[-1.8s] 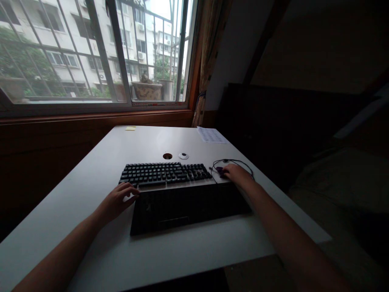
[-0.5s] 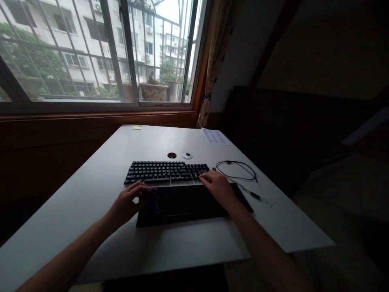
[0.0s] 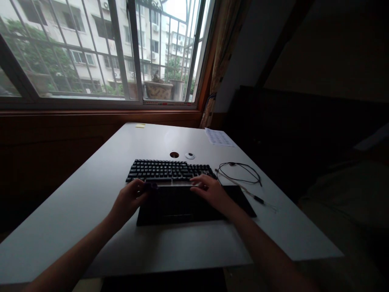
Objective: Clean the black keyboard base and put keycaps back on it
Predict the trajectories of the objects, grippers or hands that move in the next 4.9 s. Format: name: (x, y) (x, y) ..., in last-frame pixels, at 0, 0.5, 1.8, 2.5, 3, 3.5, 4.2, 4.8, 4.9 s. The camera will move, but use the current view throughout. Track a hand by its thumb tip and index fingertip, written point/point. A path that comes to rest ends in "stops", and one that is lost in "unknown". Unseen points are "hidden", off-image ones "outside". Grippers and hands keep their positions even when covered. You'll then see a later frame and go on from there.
purple cleaning cloth: (149, 188) (159, 182) (195, 191) (168, 187) (189, 189) (226, 190) (153, 194) (186, 196) (194, 196)
left hand: (150, 191)/(145, 191) (148, 203)/(150, 184) (144, 223)/(148, 187) stops
right hand: (192, 188)/(190, 182) (165, 187)/(159, 180) (203, 190)/(196, 193) (174, 188)/(170, 189) (194, 190)/(187, 193) (230, 189)/(228, 193) (159, 196)/(153, 196) (192, 196)/(185, 199) (201, 196)/(194, 199)

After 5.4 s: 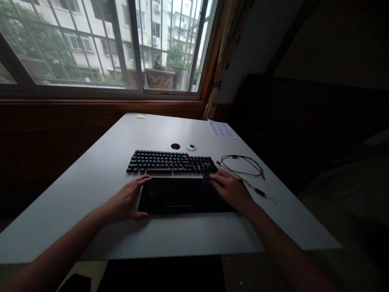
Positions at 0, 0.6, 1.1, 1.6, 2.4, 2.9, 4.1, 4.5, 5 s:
purple cleaning cloth: (207, 178) (192, 194) (200, 187) (186, 190) (187, 196) (183, 194) (178, 187) stops
right hand: (211, 181)/(206, 179) (197, 193)/(194, 197) (203, 191)/(200, 189) (187, 197)/(183, 194) (189, 200)/(183, 203) (186, 195)/(179, 193) (180, 198)/(176, 201) (180, 201)/(178, 204) (179, 203)/(180, 205)

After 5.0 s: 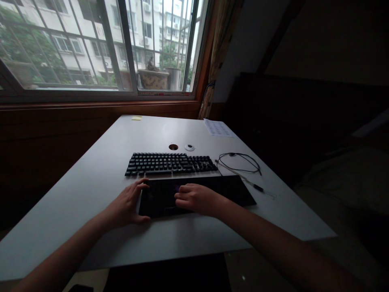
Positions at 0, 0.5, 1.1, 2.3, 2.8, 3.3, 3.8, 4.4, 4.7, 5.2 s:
purple cleaning cloth: (177, 191) (180, 189) (182, 197) (188, 201) (205, 196) (229, 198) (212, 198) (221, 204) (207, 208) (207, 210)
left hand: (147, 216)/(149, 189) (149, 216)/(152, 189) (149, 216)/(151, 189) (156, 217)/(163, 186) stops
right hand: (181, 204)/(181, 206) (181, 201)/(179, 203) (188, 196)/(181, 199) (188, 202)/(187, 203) (212, 200)/(208, 204) (236, 187)/(233, 185) (212, 200)/(204, 196) (234, 208)/(217, 205) (213, 211)/(205, 206) (212, 211)/(205, 208)

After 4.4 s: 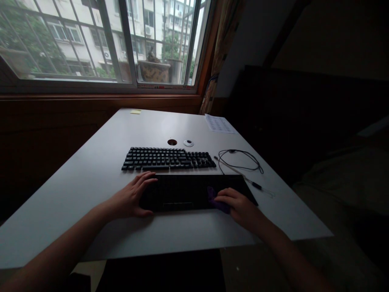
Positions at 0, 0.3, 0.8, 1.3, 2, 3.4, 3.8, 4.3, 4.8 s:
purple cleaning cloth: (218, 200) (203, 205) (203, 206) (207, 210) (197, 206) (193, 210) (191, 212) (189, 211) (173, 214)
right hand: (231, 205)/(213, 201) (209, 208)/(201, 202) (208, 208)/(201, 205) (211, 211)/(203, 211) (201, 208)/(195, 204) (195, 210)/(191, 209) (194, 212)/(189, 212) (194, 213)/(188, 213) (173, 217)/(171, 215)

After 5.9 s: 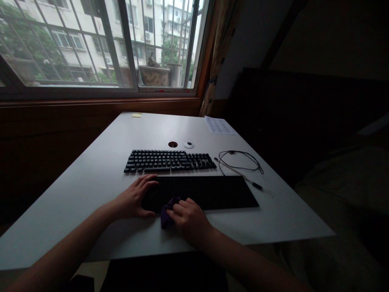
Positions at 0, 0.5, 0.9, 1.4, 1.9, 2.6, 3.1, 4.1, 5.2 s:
purple cleaning cloth: (168, 213) (208, 213) (234, 207) (221, 198) (221, 202) (221, 195) (205, 198) (205, 198) (173, 184)
thin stick-like cleaning tool: (245, 178) (245, 178) (245, 178) (245, 178) (245, 178) (245, 178) (236, 169) (254, 165) (177, 172)
left hand: (154, 214)/(159, 185) (152, 214)/(159, 185) (152, 213)/(159, 186) (153, 213)/(159, 185) (153, 213)/(159, 185) (153, 213)/(159, 185) (153, 214)/(160, 185) (153, 214)/(160, 181) (144, 184)/(146, 178)
right hand: (169, 216)/(166, 213) (211, 214)/(208, 213) (244, 208)/(235, 207) (224, 207)/(217, 198) (229, 210)/(222, 210) (221, 189)/(217, 190) (233, 167)/(234, 168) (261, 175)/(259, 172) (181, 182)/(177, 180)

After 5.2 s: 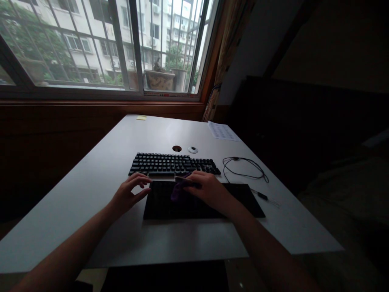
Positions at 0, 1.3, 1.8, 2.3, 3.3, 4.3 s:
purple cleaning cloth: (179, 190) (153, 189) (158, 193) (164, 195) (168, 196) (190, 197)
thin stick-like cleaning tool: (184, 178) (180, 183) (183, 184) (201, 186) (204, 184) (227, 190)
left hand: (150, 188)/(152, 182) (144, 187)/(148, 185) (155, 220)/(160, 186) stops
right hand: (187, 188)/(183, 186) (168, 186)/(168, 188) (172, 186)/(173, 190) (190, 189)/(188, 191) (193, 187)/(192, 191) (216, 191)/(212, 193)

